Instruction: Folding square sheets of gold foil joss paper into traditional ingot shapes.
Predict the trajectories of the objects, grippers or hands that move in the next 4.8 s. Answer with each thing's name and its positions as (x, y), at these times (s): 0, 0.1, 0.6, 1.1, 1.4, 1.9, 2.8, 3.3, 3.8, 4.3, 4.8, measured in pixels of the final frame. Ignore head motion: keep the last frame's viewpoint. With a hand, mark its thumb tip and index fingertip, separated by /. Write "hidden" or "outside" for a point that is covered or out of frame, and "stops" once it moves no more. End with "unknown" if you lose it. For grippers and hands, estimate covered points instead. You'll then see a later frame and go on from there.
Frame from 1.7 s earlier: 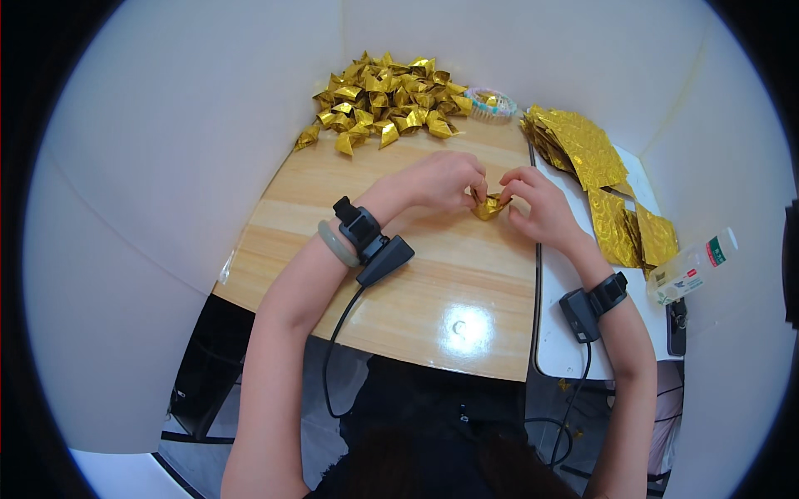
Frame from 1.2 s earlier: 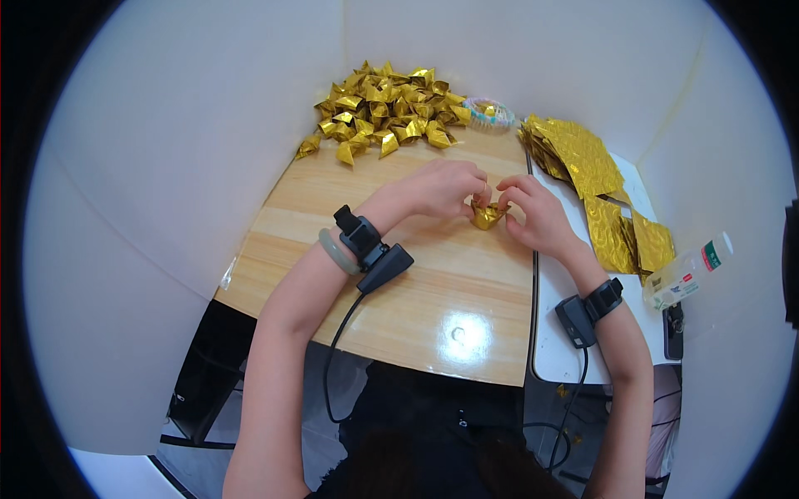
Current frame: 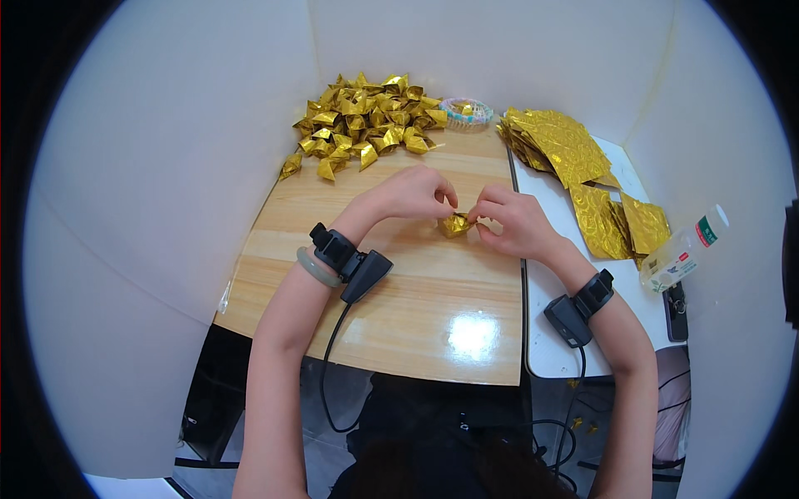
gold foil paper ingot: (456, 225) (457, 226) (471, 207) hidden hidden hidden hidden hidden hidden hidden hidden
gold foil joss paper sheet: hidden hidden hidden hidden hidden hidden (545, 154) (457, 187) (456, 211) (457, 193) (463, 202)
left hand: (448, 209)/(451, 203) (447, 213)/(451, 207) (459, 213)/(465, 202) (432, 144)/(437, 134) (377, 460)/(405, 476) unknown
right hand: (485, 228)/(480, 221) (485, 230)/(478, 221) (485, 204)/(485, 201) (538, 174)/(551, 151) (547, 183)/(566, 160) (547, 188)/(564, 166) (555, 160)/(552, 164) (500, 189)/(501, 176) (507, 197)/(492, 190) (499, 199)/(507, 204) (490, 214)/(491, 184)

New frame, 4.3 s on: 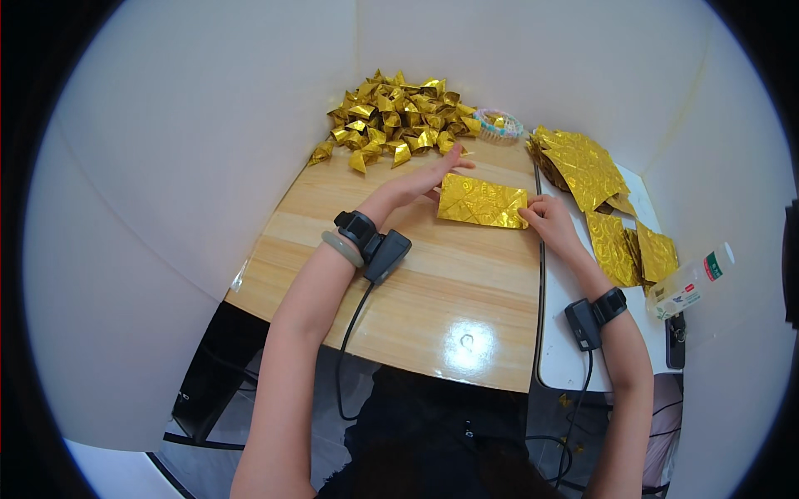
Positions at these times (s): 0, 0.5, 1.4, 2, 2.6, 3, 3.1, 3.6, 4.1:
gold foil joss paper sheet: (482, 202) (486, 211) (485, 210) (469, 229) (469, 234) (470, 236) (465, 243) (485, 254) (498, 239)
left hand: (463, 148)/(470, 172) (472, 213)/(480, 194) (463, 211)/(473, 202) (464, 213)/(468, 202) (467, 223)/(481, 185) (472, 228)/(482, 192) (469, 224)/(470, 198) (481, 222)/(471, 211) (470, 225)/(474, 204)
right hand: (520, 213)/(527, 218) (511, 226)/(515, 198) (499, 248)/(503, 216) (506, 234)/(506, 198) (504, 223)/(503, 197) (509, 219)/(506, 198) (510, 215)/(516, 191) (497, 236)/(492, 219) (508, 226)/(500, 221)

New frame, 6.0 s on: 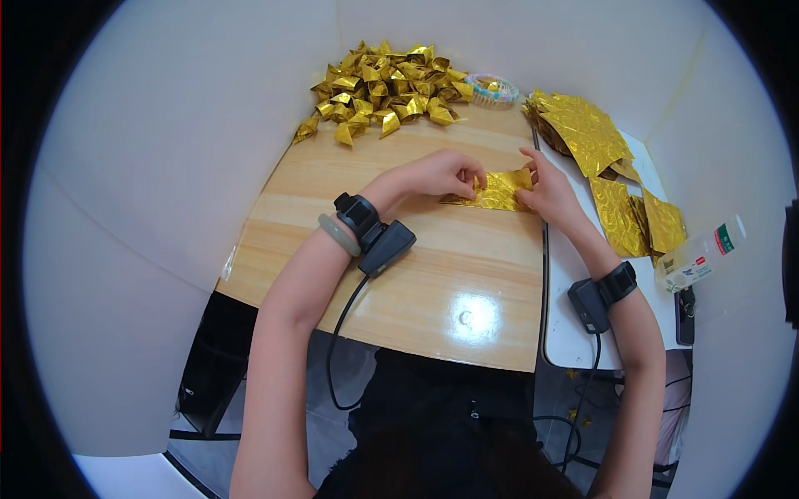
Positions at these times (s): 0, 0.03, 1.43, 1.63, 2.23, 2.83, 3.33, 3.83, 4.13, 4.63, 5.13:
gold foil joss paper sheet: (494, 191) (496, 191) (482, 191) (487, 194) (489, 191) (484, 202) (485, 196) (478, 189) (481, 192) (494, 193) (493, 193)
left hand: (475, 201)/(483, 189) (476, 201)/(486, 188) (464, 201)/(470, 175) (460, 199)/(461, 177) (467, 201)/(474, 188) (473, 223)/(476, 191) (473, 214)/(473, 197) (469, 183)/(470, 181) (466, 183)/(476, 178) (470, 190)/(493, 186) (477, 196)/(496, 187)
right hand: (520, 193)/(524, 154) (520, 192)/(523, 152) (507, 196)/(510, 177) (510, 202)/(510, 187) (528, 196)/(517, 191) (499, 219)/(499, 196) (501, 207)/(502, 197) (504, 193)/(500, 182) (504, 193)/(503, 183) (522, 196)/(528, 187) (516, 179)/(516, 165)

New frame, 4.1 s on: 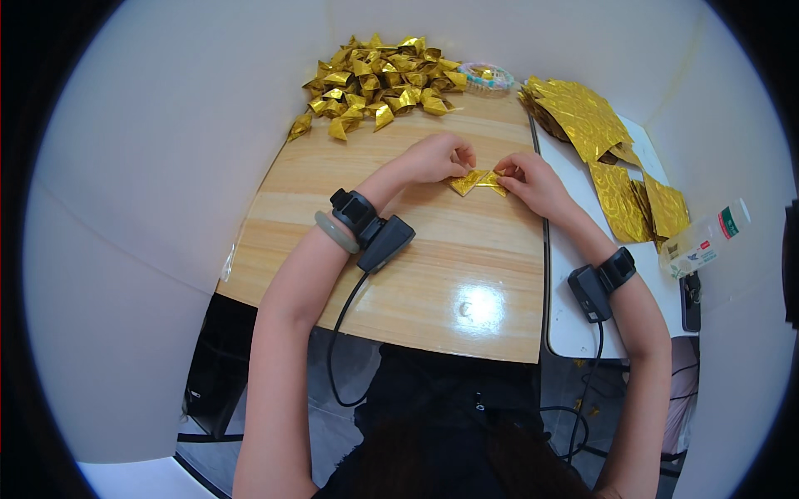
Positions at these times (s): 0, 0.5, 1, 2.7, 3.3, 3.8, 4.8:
gold foil joss paper sheet: (479, 181) (492, 181) (491, 181) (473, 175) (461, 173) (458, 181) (470, 191)
left hand: (463, 172)/(473, 167) (468, 179)/(492, 174) (476, 184)/(495, 175) (471, 180)/(473, 166) (458, 168)/(460, 159) (467, 164)/(465, 170) (480, 176)/(486, 166)
right hand: (502, 180)/(501, 170) (521, 183)/(527, 174) (514, 166)/(513, 152) (499, 182)/(491, 164) (497, 183)/(488, 173) (494, 191)/(479, 179) (492, 170)/(499, 148)

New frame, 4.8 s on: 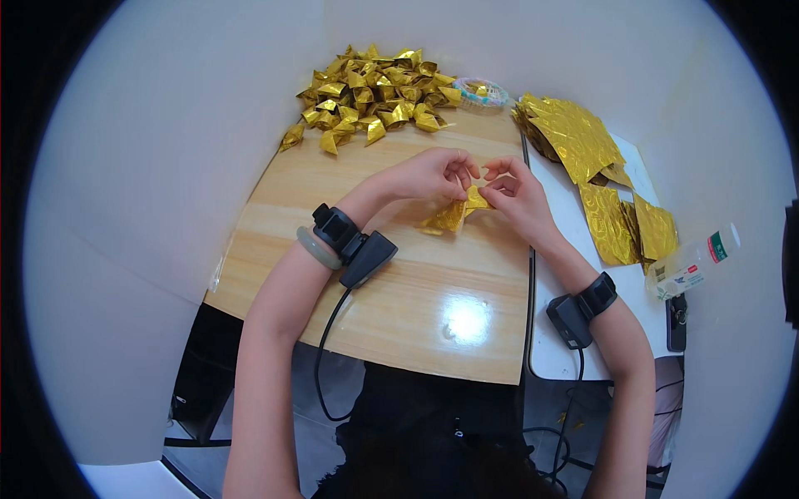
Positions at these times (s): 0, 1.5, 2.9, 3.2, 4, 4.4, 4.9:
gold foil joss paper sheet: (457, 211) (470, 193) (488, 156) (479, 166) (489, 148) (473, 179) (479, 172)
left hand: (467, 196)/(474, 187) (437, 190)/(458, 167) (463, 162)/(467, 151) (463, 170)/(471, 142) (446, 139)/(447, 145) (445, 144)/(452, 139) (449, 169)/(452, 154)
right hand: (480, 191)/(488, 169) (499, 201)/(492, 184) (510, 164)/(501, 164) (501, 172)/(496, 166) (521, 160)/(511, 158) (512, 184)/(513, 180) (522, 184)/(514, 183)

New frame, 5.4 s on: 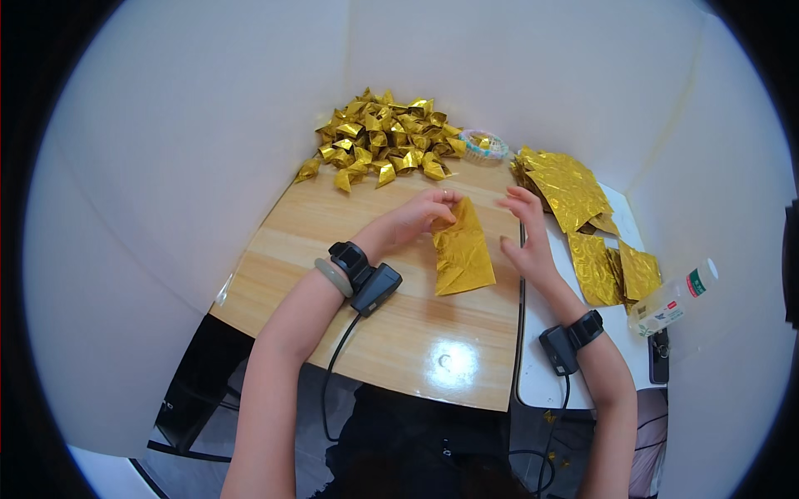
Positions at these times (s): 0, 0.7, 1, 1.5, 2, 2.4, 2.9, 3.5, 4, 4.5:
gold foil joss paper sheet: (462, 251) (483, 233) (472, 232) (475, 236) (468, 233) (464, 239) (467, 247) (470, 246) (478, 226) (467, 247)
left hand: (457, 215)/(468, 203) (462, 202)/(469, 191) (441, 216)/(450, 216) (452, 248)/(461, 231) (449, 229)/(446, 211) (454, 219)/(456, 214) (446, 250)/(456, 243) (452, 249)/(459, 230) (456, 225)/(458, 216) (444, 255)/(456, 239)
right hand: (510, 235)/(502, 204) (498, 237)/(494, 226) (512, 245)/(504, 232) (502, 260)/(496, 239) (499, 248)/(497, 232) (500, 254)/(496, 246) (493, 261)/(488, 249) (491, 253)/(492, 231) (501, 243)/(502, 232) (503, 260)/(495, 246)

